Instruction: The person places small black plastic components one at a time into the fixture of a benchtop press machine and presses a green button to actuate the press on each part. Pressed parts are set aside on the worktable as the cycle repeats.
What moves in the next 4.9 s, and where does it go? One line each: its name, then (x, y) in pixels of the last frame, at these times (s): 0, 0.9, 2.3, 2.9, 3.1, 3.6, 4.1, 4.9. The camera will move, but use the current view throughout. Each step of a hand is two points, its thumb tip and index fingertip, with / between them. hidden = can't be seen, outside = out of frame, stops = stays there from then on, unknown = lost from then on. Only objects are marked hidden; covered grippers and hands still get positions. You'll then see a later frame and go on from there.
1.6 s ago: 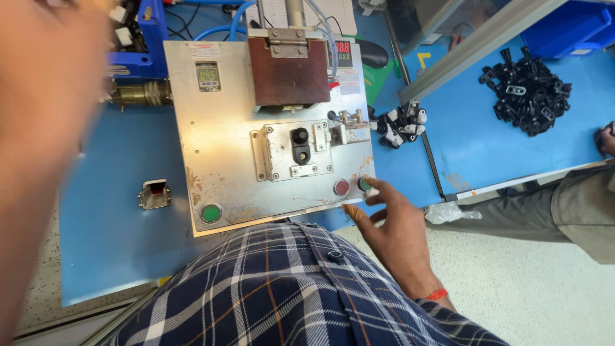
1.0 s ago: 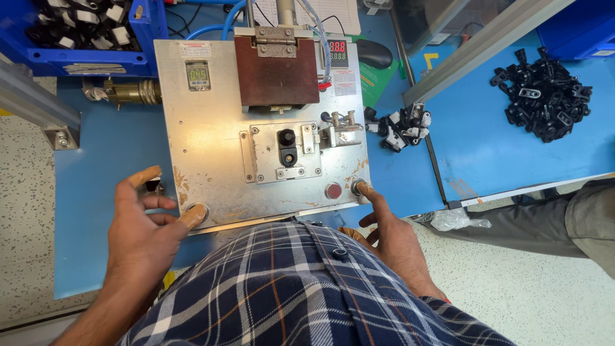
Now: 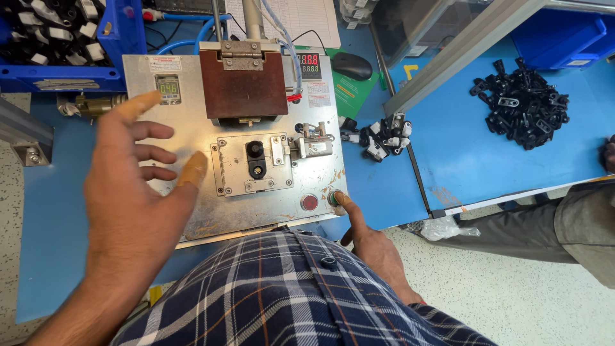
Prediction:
small black plastic component: hidden hidden hidden hidden (374, 141) (351, 235) (350, 246) (299, 194)
left hand: (203, 164)/(152, 100) (260, 151)/(261, 113) (252, 151)/(241, 110) (261, 145)/(249, 102) (256, 150)/(246, 106) (262, 161)/(260, 119) (268, 163)/(262, 121) (272, 87)/(267, 50)
right hand: (331, 250)/(344, 195) (331, 247)/(342, 190) (369, 165)/(381, 152) (362, 105)/(364, 97) (389, 133)/(376, 129) (339, 240)/(343, 189) (336, 234)/(334, 214) (292, 185)/(307, 175)

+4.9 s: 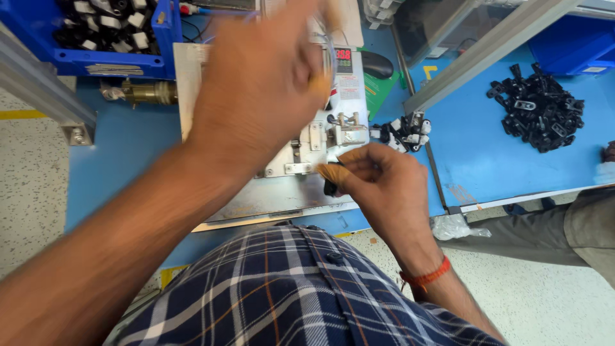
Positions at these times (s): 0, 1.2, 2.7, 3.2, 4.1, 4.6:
small black plastic component: (332, 182) (295, 145) (295, 145) (295, 145) (295, 145) (292, 141)
small black plastic component: hidden hidden hidden hidden (377, 217) (371, 237)
left hand: (328, 73)/(331, 36) (233, 125)/(200, 60) (297, 135)/(291, 98) (298, 133)/(296, 95) (307, 148)/(294, 120) (302, 153)/(292, 127)
right hand: (328, 172)/(341, 163) (335, 241)/(369, 191) (380, 203)/(399, 183) (388, 158)/(400, 141) (364, 223)/(363, 191) (362, 241)/(364, 188)

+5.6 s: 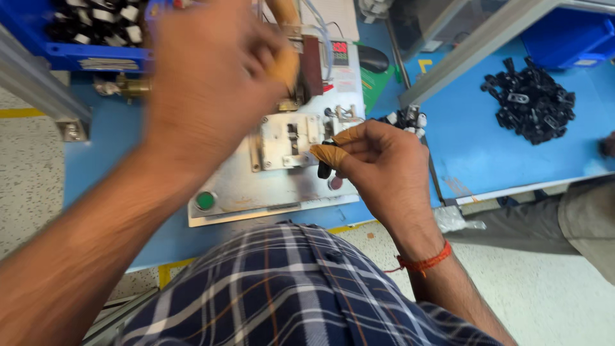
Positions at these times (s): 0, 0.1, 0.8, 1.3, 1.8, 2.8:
small black plastic component: (289, 88) (240, 19) hidden hidden hidden hidden
small black plastic component: (326, 161) (308, 144) (295, 138) stops
left hand: (279, 59)/(278, 45) (218, 23)/(205, 4) (118, 18)/outside (256, 150)/(245, 118) (294, 127)/(295, 105) (298, 126)/(296, 88)
right hand: (329, 155)/(336, 143) (316, 142)/(319, 127) (320, 142)/(333, 137) (332, 222)/(362, 177) (337, 223)/(363, 176) (385, 148)/(399, 130)

